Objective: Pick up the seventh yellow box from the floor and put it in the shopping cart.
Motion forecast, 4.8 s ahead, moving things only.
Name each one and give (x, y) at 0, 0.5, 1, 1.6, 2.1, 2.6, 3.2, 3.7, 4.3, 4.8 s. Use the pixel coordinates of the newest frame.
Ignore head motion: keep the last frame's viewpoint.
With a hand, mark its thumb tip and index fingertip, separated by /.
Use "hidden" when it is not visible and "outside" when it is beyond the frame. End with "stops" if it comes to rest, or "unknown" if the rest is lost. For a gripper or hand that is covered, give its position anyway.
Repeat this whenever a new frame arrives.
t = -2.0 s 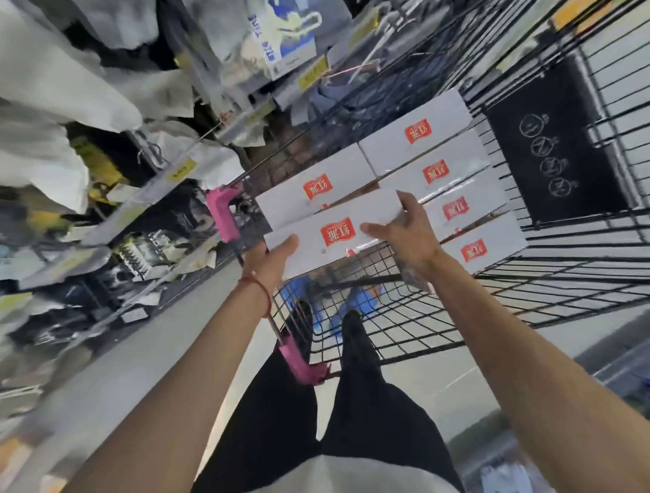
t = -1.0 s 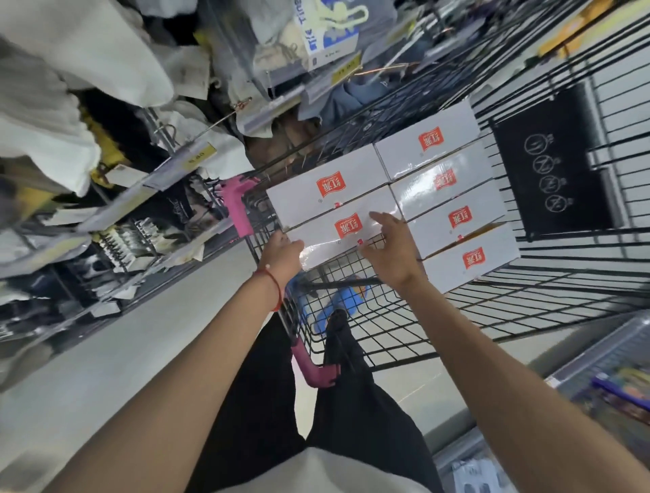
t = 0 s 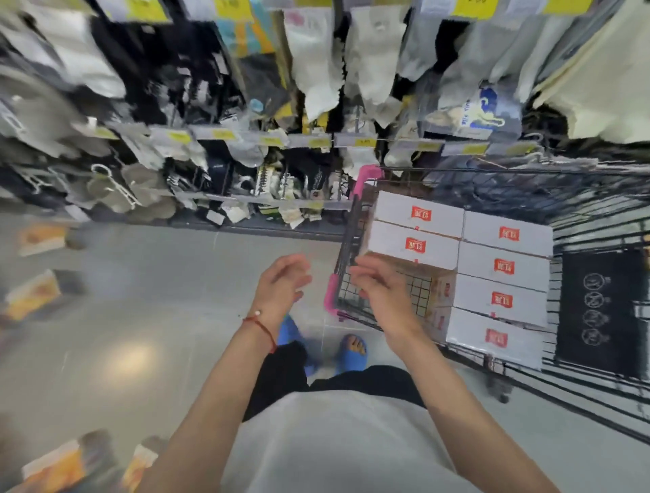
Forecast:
yellow and white snack box: (142, 468) (142, 468) (142, 468) (142, 468) (142, 468) (142, 468) (142, 468) (158, 479) outside outside
left hand: (304, 268)/(310, 261) (153, 386)/(155, 373) outside outside outside outside outside outside outside outside
right hand: (358, 275)/(353, 261) (205, 356)/(201, 339) outside outside outside outside (108, 483)/(108, 479) (134, 481)/(136, 479) outside/(87, 488) outside

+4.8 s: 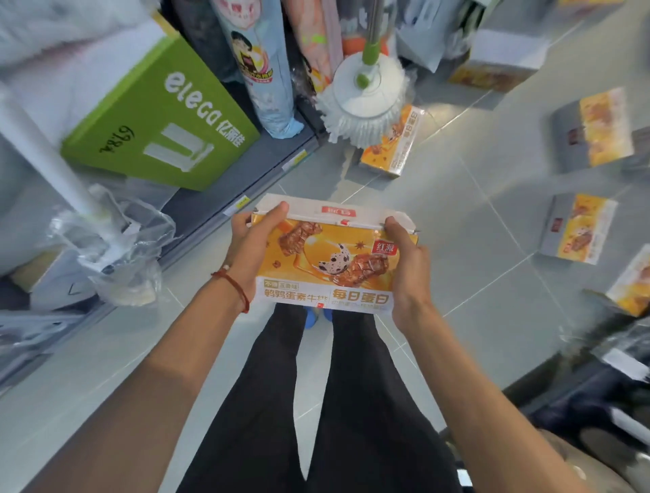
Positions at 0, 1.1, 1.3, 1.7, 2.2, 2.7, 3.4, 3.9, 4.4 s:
yellow and white snack box: (331, 256) (386, 353) (370, 439) outside outside outside outside outside outside
left hand: (288, 203)/(267, 215) (372, 270)/(392, 217) (394, 364)/(419, 298) outside outside outside outside outside outside
right hand: (383, 218)/(380, 240) (479, 477)/(488, 403) outside outside outside outside outside outside outside

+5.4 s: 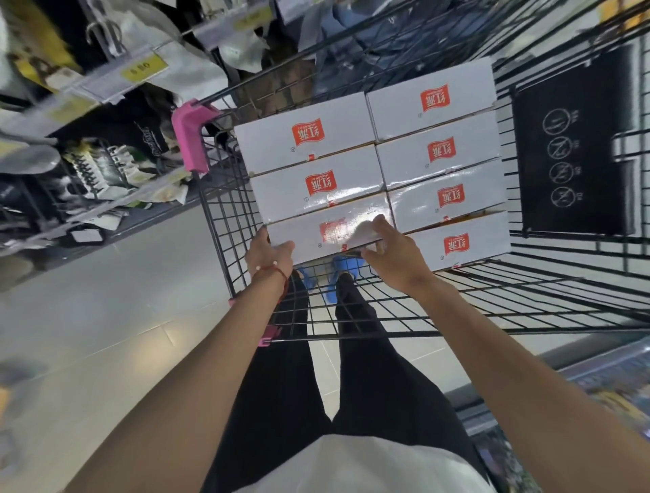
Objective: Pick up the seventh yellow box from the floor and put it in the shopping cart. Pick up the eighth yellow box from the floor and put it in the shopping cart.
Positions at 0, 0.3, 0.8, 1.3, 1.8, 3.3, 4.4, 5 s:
left hand: (287, 243)/(277, 233) (284, 261)/(279, 234) (249, 313)/(241, 291) outside outside outside outside outside/(166, 481)
right hand: (369, 250)/(363, 233) (382, 248)/(380, 225) (318, 290)/(305, 278) (119, 482)/(105, 463) outside outside outside outside

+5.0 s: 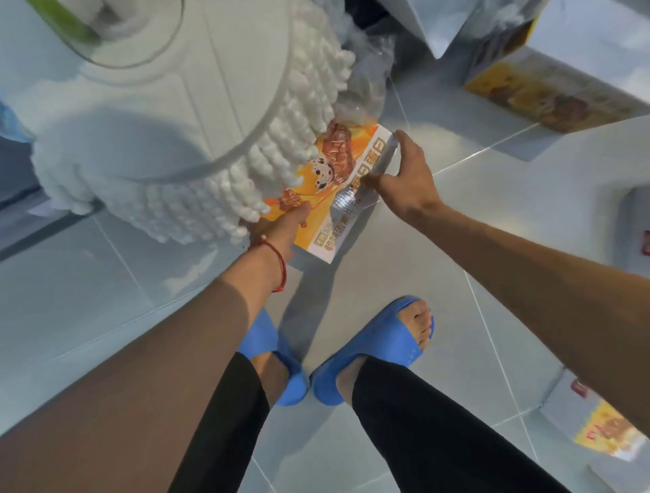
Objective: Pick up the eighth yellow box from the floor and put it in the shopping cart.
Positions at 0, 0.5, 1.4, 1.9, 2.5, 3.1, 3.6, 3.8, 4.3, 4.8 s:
yellow and white snack box: (330, 188) (330, 188) (487, 449) hidden hidden hidden hidden hidden hidden hidden
left hand: (313, 198)/(266, 219) (302, 194)/(297, 214) (391, 469)/(240, 432) unknown
right hand: (361, 174)/(395, 135) (354, 174)/(386, 156) unknown

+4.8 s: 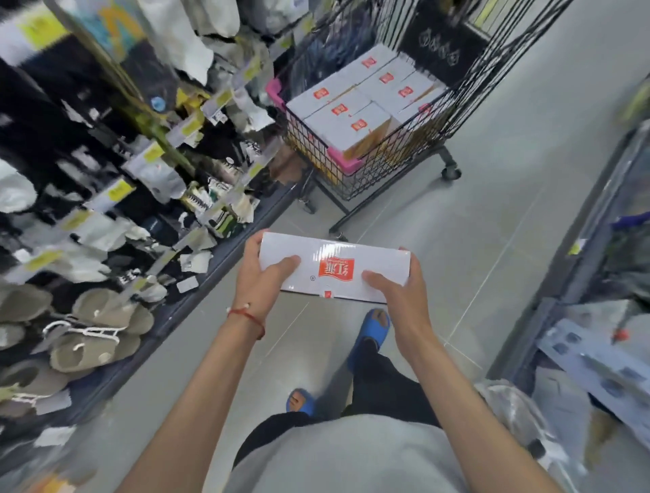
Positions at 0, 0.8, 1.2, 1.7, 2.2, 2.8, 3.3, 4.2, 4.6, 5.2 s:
yellow and white snack box: (335, 267) (395, 71) (387, 53) (396, 81) (395, 101) (390, 98) (385, 107) (380, 145) (379, 148) (376, 130)
left hand: (295, 260)/(277, 234) (365, 57)/(339, 43) (363, 44)/(334, 45) (378, 81)/(355, 90) (374, 101)/(359, 115) (359, 92)/(349, 114) (352, 103)/(346, 126) (356, 150)/(342, 162) (354, 153)/(339, 166) (371, 123)/(365, 112)
right hand: (364, 275)/(389, 254) (421, 69)/(447, 51) (408, 44)/(421, 31) (412, 67)/(409, 60) (412, 95)/(410, 83) (402, 79)/(405, 82) (397, 87)/(402, 90) (404, 128)/(400, 123) (405, 131)/(399, 123) (393, 101)/(384, 104)

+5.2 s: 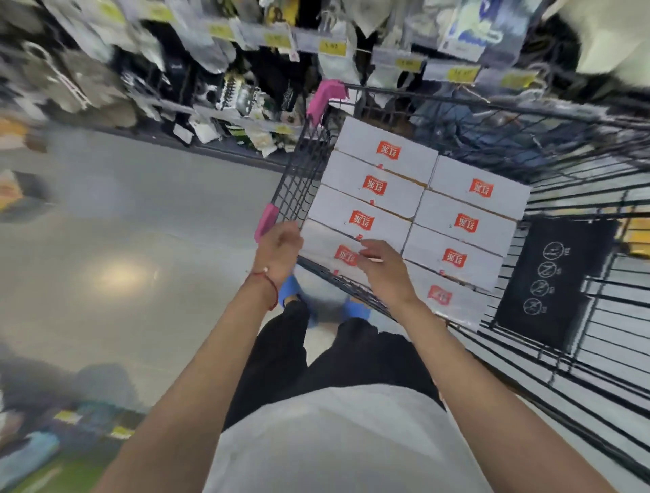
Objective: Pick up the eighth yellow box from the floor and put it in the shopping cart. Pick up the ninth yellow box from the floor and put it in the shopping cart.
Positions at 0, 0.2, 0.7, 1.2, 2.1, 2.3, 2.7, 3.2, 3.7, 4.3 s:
left hand: (299, 240)/(304, 227) (262, 262)/(267, 246) (75, 320)/(76, 302) outside outside outside outside outside outside outside
right hand: (358, 254)/(360, 242) (323, 254)/(321, 239) (126, 289)/(117, 273) outside outside outside outside outside outside outside

